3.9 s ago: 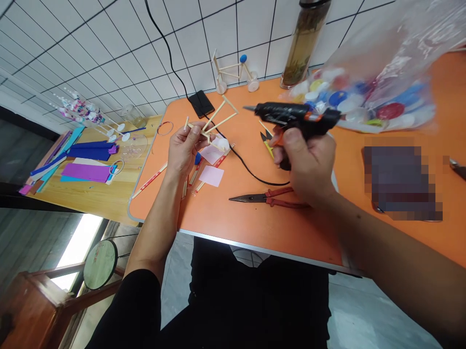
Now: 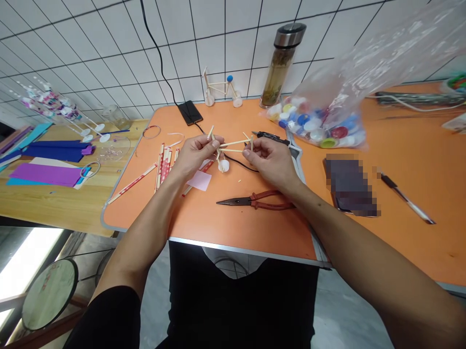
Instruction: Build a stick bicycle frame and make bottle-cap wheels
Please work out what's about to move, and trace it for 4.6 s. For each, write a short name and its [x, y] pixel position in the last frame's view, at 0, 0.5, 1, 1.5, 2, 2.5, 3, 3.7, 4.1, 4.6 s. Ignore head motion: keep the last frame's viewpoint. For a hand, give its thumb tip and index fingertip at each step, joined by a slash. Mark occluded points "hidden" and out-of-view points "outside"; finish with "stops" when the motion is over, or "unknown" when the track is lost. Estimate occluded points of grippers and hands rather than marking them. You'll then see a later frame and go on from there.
unfinished stick bicycle frame: [229, 146] [216, 148] [226, 157] [235, 150] [250, 133] [246, 134] [245, 134] [240, 139] [233, 142] [217, 129]
left hand: [225, 138]/[223, 143] [215, 135]/[215, 137] [231, 144]/[228, 142] [235, 144]/[232, 136] [250, 159]/[235, 127] [255, 165]/[239, 129] [253, 161]/[245, 135] [233, 142]/[233, 139] [230, 143]/[232, 148] [214, 135]/[218, 141]
right hand: [241, 151]/[245, 155] [262, 132]/[251, 142] [229, 157]/[230, 155] [234, 147]/[237, 150] [249, 130]/[252, 134] [247, 132]/[249, 134] [246, 132]/[250, 134] [239, 139]/[242, 141] [235, 141]/[239, 141] [244, 146]/[241, 149]

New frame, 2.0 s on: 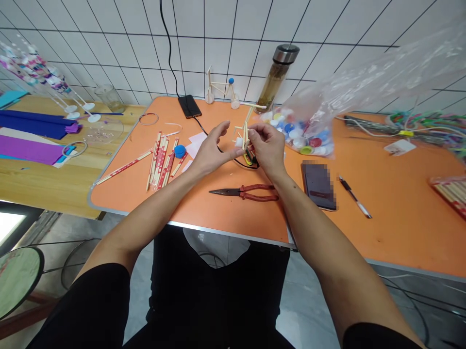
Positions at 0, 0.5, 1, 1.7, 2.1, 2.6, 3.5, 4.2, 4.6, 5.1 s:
unfinished stick bicycle frame: [246, 131] [243, 131] [243, 131] [238, 135] [231, 137] [218, 123] [220, 127] [213, 123] [210, 123] [206, 122]
left hand: [246, 152]/[234, 124] [248, 159]/[237, 126] [247, 155]/[242, 132] [231, 137]/[230, 135] [228, 138]/[229, 143] [214, 128]/[217, 134] [215, 129]/[217, 135] [210, 128]/[213, 135] [206, 128]/[210, 133] [204, 128]/[207, 132]
right hand: [246, 128]/[248, 132] [244, 129]/[245, 132] [244, 129]/[245, 132] [237, 134]/[239, 137] [234, 135]/[235, 137] [243, 138]/[238, 142] [232, 146]/[231, 150] [245, 137]/[240, 146] [239, 141]/[239, 148] [239, 147]/[237, 151]

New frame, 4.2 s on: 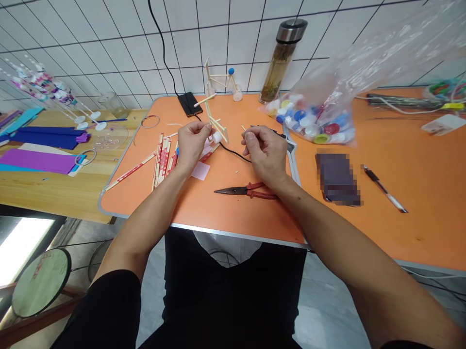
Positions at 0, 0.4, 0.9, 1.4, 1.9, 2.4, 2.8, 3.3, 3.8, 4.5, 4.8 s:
unfinished stick bicycle frame: [213, 119] [210, 119] [206, 119] [203, 120] [202, 120] [203, 121] [202, 121] [201, 119] [202, 120] [195, 116] [178, 109]
left hand: [210, 125]/[213, 132] [206, 125]/[210, 131] [204, 126]/[208, 129] [201, 126]/[205, 130] [200, 127]/[205, 131] [200, 126]/[204, 130] [200, 127]/[204, 130] [200, 127]/[205, 130] [200, 127]/[205, 130] [194, 123]/[198, 127] [178, 114]/[180, 118]
right hand: [247, 132]/[242, 141] [242, 136]/[242, 144] [242, 142]/[240, 147] [240, 149]/[237, 155] [239, 151]/[236, 157] stops

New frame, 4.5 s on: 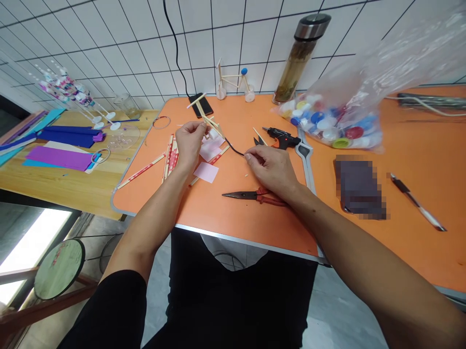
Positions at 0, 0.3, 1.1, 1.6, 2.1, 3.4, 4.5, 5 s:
unfinished stick bicycle frame: [205, 117] [189, 110] [178, 106] [173, 105] [183, 109] stops
left hand: [204, 124]/[209, 128] [188, 116]/[191, 120] unknown
right hand: [249, 156]/[244, 159] [247, 157]/[243, 160] [248, 156]/[244, 160] [248, 157]/[245, 162] [248, 156]/[245, 161] [281, 126]/[274, 132] [276, 139]/[268, 142] [273, 140]/[267, 140]

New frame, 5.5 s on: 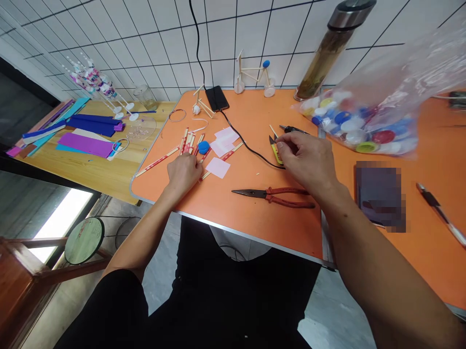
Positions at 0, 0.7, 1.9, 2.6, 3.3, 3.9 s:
red and clear chopstick wrapper: [197, 150] [194, 160] [258, 150] [239, 145] [251, 164] [200, 160]
wooden chopstick: [197, 150] [192, 161] [250, 154] [239, 153] [255, 153] [324, 138]
wooden chopstick: [198, 150] [194, 161] [251, 154] [240, 152] [257, 153] [324, 140]
left hand: [197, 164]/[196, 171] [204, 172]/[203, 179] [248, 178]/[240, 163] [228, 120]/[229, 124] [257, 158]/[249, 168] [217, 166]/[216, 172]
right hand: [282, 145]/[275, 144] [272, 149]/[265, 149] [242, 159]/[248, 168] [244, 163]/[246, 173] [266, 129]/[257, 147] [374, 101]/[373, 108]

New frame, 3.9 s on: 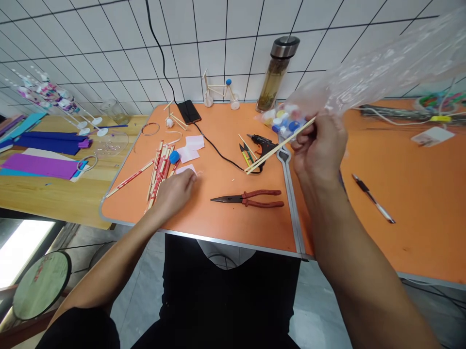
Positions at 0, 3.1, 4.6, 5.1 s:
red and clear chopstick wrapper: [175, 174] [184, 188] stops
wooden chopstick: [280, 145] [218, 159] stops
wooden chopstick: [281, 147] [244, 114] [247, 118] [247, 118]
left hand: [194, 177]/[194, 184] [226, 151]/[218, 156] stops
right hand: [310, 116]/[309, 121] [243, 116]/[242, 116] [239, 109]/[240, 107] [241, 109]/[242, 106]

